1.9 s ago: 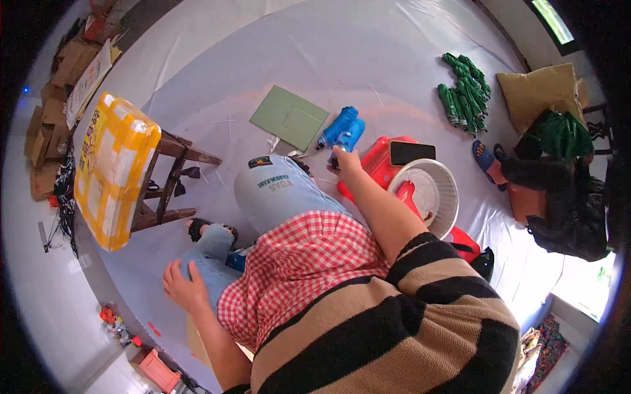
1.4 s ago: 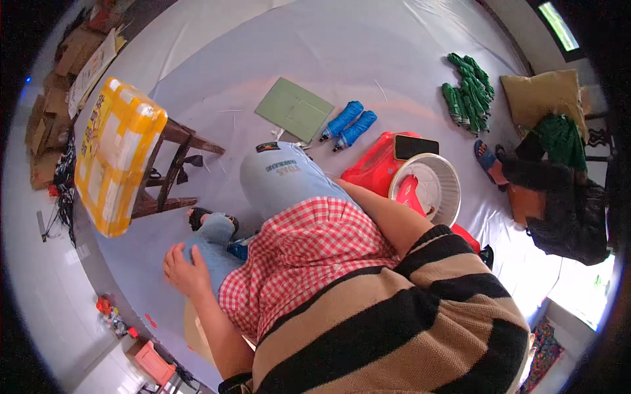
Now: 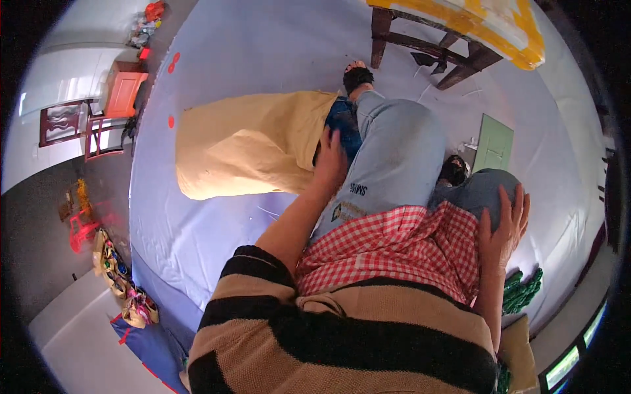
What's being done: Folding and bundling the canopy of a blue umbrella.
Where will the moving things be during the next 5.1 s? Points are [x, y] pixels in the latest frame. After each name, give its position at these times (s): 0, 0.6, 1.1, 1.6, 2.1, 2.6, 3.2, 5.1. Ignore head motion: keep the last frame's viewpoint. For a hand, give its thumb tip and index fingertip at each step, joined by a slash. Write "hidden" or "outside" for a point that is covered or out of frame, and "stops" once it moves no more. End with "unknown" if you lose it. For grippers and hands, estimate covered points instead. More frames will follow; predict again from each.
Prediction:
loose blue umbrella with silver lining: [341, 120] [342, 124] [318, 155] outside hidden hidden [566, 90] [572, 129]
left hand: [341, 148]/[336, 129] [324, 130]/[324, 123] [263, 134]/[267, 131] unknown
right hand: [492, 211]/[505, 187] [498, 216]/[511, 194] [490, 214]/[506, 195] [417, 184]/[427, 143] [596, 174]/[577, 162] unknown

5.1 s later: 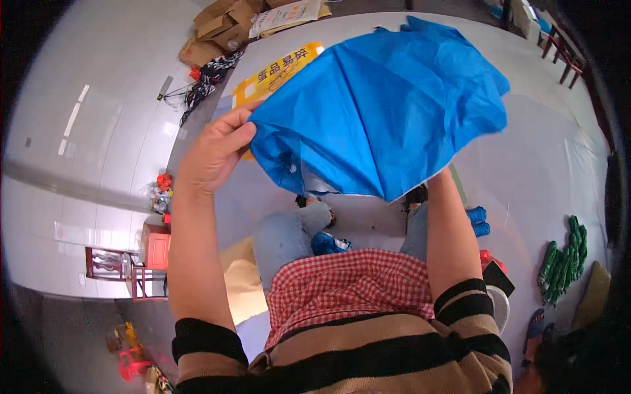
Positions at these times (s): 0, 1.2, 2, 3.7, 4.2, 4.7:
loose blue umbrella with silver lining: [380, 113] [362, 140] [351, 156] [331, 168] [350, 139] [333, 156]
left hand: [256, 123]/[261, 124] [304, 203]/[306, 192] [271, 191]/[264, 171] [157, 212]/[153, 214] [291, 177]/[271, 134] [221, 199]/[226, 190]
right hand: [432, 112]/[412, 101] [357, 163]/[361, 145] [394, 149]/[396, 123] [404, 157]/[385, 139] [375, 157]/[376, 139] [414, 142]/[400, 122]

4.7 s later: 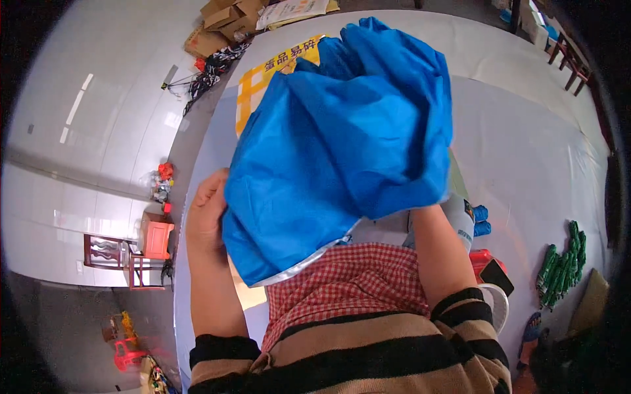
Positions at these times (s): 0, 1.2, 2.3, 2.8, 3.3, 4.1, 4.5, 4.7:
loose blue umbrella with silver lining: [343, 143] [372, 102] [344, 141] [368, 115] [367, 127] [361, 108] [334, 126] [375, 105]
left hand: [227, 178]/[233, 171] [241, 138]/[215, 84] [224, 176]/[225, 166] [160, 184]/[166, 174] [348, 158]/[335, 133] [344, 193]/[322, 155] [192, 160]/[177, 158] [301, 200]/[291, 187]
right hand: [422, 135]/[409, 115] [403, 135]/[404, 124] [408, 132]/[400, 117] [399, 132]/[399, 114] [372, 151]/[380, 116] [386, 134]/[400, 108] [394, 135]/[395, 123] [399, 131]/[403, 114]

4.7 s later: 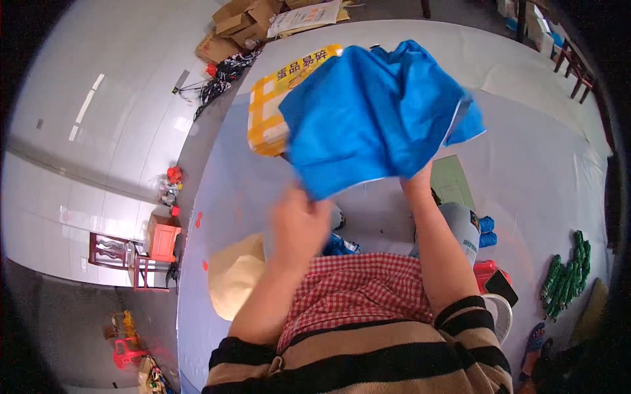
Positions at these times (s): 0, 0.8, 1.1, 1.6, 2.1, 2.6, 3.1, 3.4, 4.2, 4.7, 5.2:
loose blue umbrella with silver lining: [375, 116] [367, 138] [367, 139] [353, 150] [382, 109] [362, 127] [379, 127] [373, 134] [350, 174] [391, 127] [385, 129]
left hand: [303, 212]/[293, 199] [296, 109]/[293, 111] [293, 169]/[292, 154] [246, 181]/[232, 190] [234, 190]/[222, 170] [289, 157]/[277, 147] [256, 157]/[246, 147] [275, 164]/[272, 130] [261, 258]/[216, 250] [263, 204]/[252, 161] [354, 173]/[344, 152]
right hand: [399, 141]/[403, 125] [397, 143]/[376, 131] [406, 143]/[389, 129] [386, 153]/[385, 135] [398, 143]/[418, 116] [400, 151]/[401, 133] [402, 147]/[389, 125] [387, 167]/[395, 137] [395, 169]/[405, 134] [419, 141]/[406, 116] [398, 137]/[392, 116]

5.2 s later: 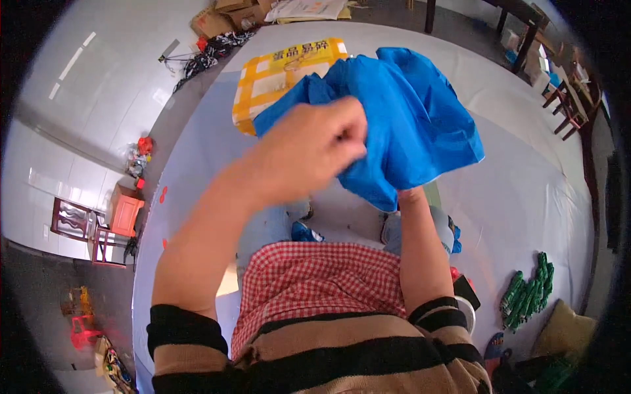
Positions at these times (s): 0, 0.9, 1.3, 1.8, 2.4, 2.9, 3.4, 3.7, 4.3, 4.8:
loose blue umbrella with silver lining: [389, 123] [372, 131] [365, 139] [373, 131] [355, 161] [359, 146] [377, 136] [371, 139] [374, 149] [388, 115]
left hand: [363, 154]/[355, 133] [292, 170]/[291, 155] [276, 137]/[262, 132] [316, 155]/[306, 106] [251, 222]/[250, 159] [213, 162]/[210, 173] [323, 153]/[300, 115] [355, 199]/[328, 127] [237, 200]/[235, 198] [323, 195]/[295, 155]
right hand: [396, 135]/[391, 115] [391, 151]/[388, 132] [374, 155]/[382, 135] [369, 164]/[368, 159] [393, 160]/[407, 143] [383, 156]/[382, 137] [380, 142]/[386, 121] [381, 146]/[391, 126] [395, 171]/[408, 149] [391, 152]/[409, 133]

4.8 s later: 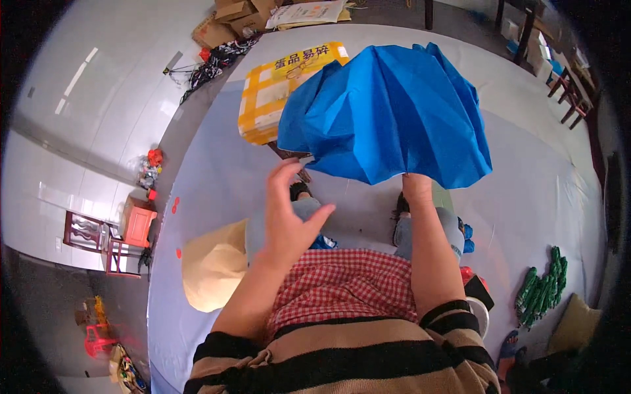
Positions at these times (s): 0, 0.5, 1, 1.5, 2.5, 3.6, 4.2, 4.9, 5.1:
loose blue umbrella with silver lining: [386, 116] [366, 123] [380, 117] [365, 127] [368, 143] [357, 138] [359, 130] [365, 136] [371, 122]
left hand: [324, 204]/[293, 166] [244, 164]/[230, 165] [276, 182]/[253, 163] [236, 140]/[231, 131] [297, 170]/[285, 169] [264, 132]/[274, 131] [225, 175]/[216, 173] [312, 113]/[311, 115] [316, 150]/[297, 141]
right hand: [392, 154]/[409, 133] [393, 149]/[414, 128] [391, 156]/[399, 137] [400, 155]/[383, 138] [373, 159]/[386, 141] [378, 152]/[390, 131] [384, 154]/[386, 144] [402, 138]/[383, 139] [364, 158]/[377, 130]

